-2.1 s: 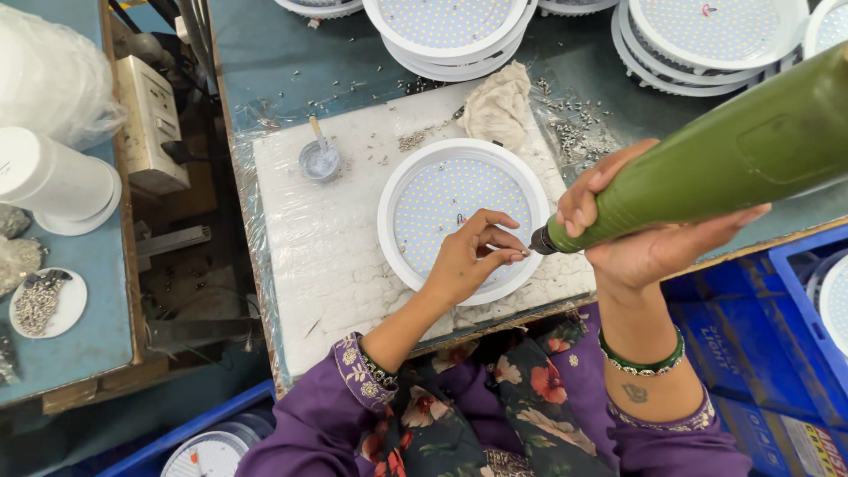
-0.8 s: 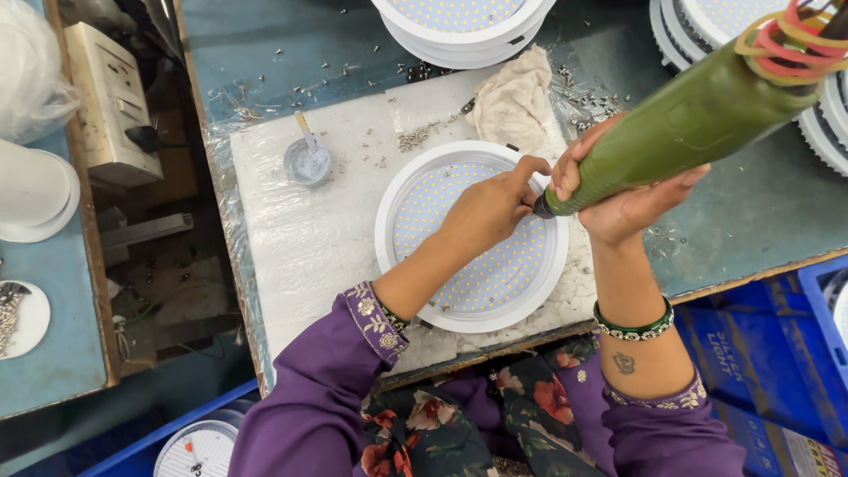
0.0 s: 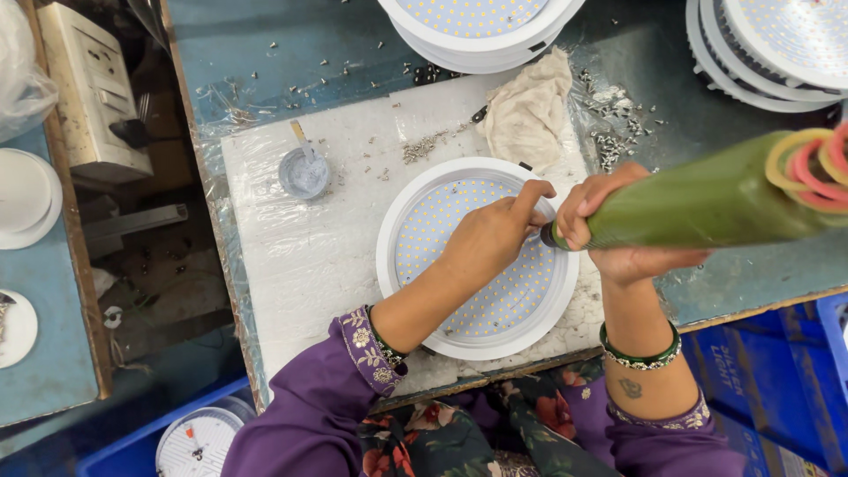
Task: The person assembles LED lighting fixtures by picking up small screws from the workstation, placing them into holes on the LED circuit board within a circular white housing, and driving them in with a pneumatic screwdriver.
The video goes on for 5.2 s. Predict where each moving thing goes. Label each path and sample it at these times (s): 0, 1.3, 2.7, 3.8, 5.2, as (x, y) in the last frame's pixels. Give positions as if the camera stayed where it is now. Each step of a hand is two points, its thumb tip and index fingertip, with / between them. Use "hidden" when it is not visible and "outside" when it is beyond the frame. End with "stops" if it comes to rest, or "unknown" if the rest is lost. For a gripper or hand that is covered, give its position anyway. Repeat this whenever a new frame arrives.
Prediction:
green pneumatic screwdriver: (696, 201) (702, 251) (711, 221) (657, 229) (620, 213)
left hand: (535, 226)/(545, 194) (424, 284)/(422, 278) (499, 268)/(497, 225) (493, 260)/(498, 227) (487, 257)/(487, 222)
right hand: (729, 258)/(596, 207) (763, 322)/(597, 278) (781, 305)/(586, 245) (691, 299)/(565, 229) (684, 268)/(549, 227)

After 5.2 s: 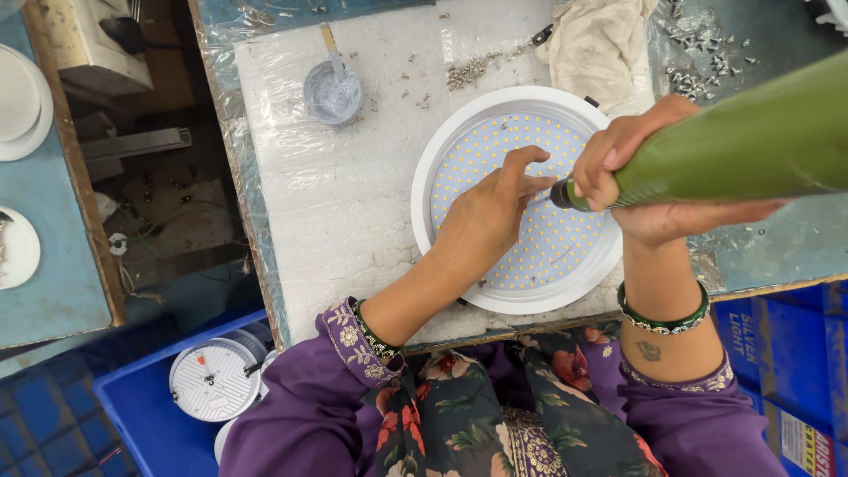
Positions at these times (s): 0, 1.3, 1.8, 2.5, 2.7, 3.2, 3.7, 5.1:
green pneumatic screwdriver: (722, 148) (730, 184) (722, 172) (773, 163) (802, 191) (838, 214) (817, 211) (692, 176)
small silver screw: hidden hidden hidden hidden hidden (522, 268) (534, 245) hidden
left hand: (529, 196)/(538, 156) (522, 198)/(533, 157) (525, 194)/(530, 158) (483, 283)/(491, 278) (489, 286)/(488, 283) (508, 277)/(509, 267) (523, 249)/(526, 241) (520, 225)/(529, 213)
right hand: (801, 217)/(618, 164) (771, 257)/(617, 174) (765, 239)/(606, 171) outside/(644, 188) outside/(644, 213) outside/(658, 241) outside/(665, 239) (743, 256)/(583, 193)

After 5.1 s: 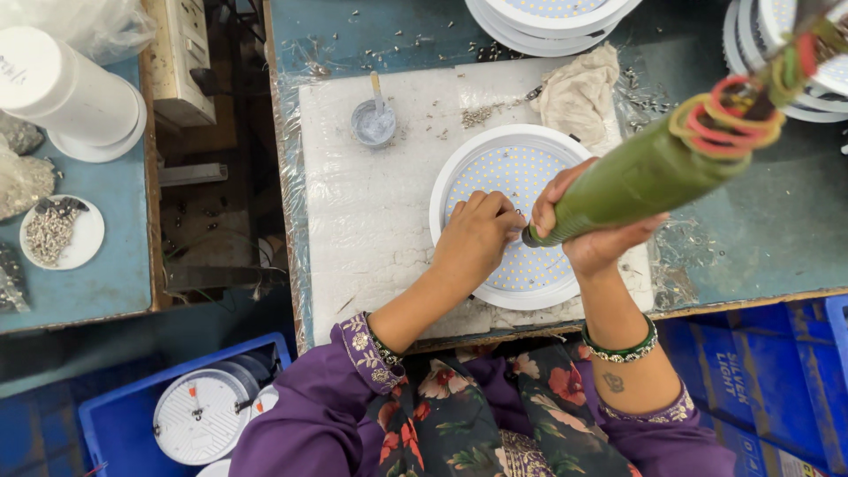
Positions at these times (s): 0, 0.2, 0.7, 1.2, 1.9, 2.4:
green pneumatic screwdriver: (639, 179) (640, 184) (637, 206) (718, 187) (691, 182) (678, 183)
left hand: (514, 239)/(522, 228) (513, 239)/(522, 227) (512, 229)/(507, 219) (476, 264)/(480, 262) (492, 249)/(486, 221) (491, 247)/(484, 217)
right hand: (676, 229)/(563, 201) (675, 237)/(564, 205) (666, 253)/(564, 208) (751, 251)/(616, 218) (798, 247)/(594, 216) (775, 247)/(588, 215)

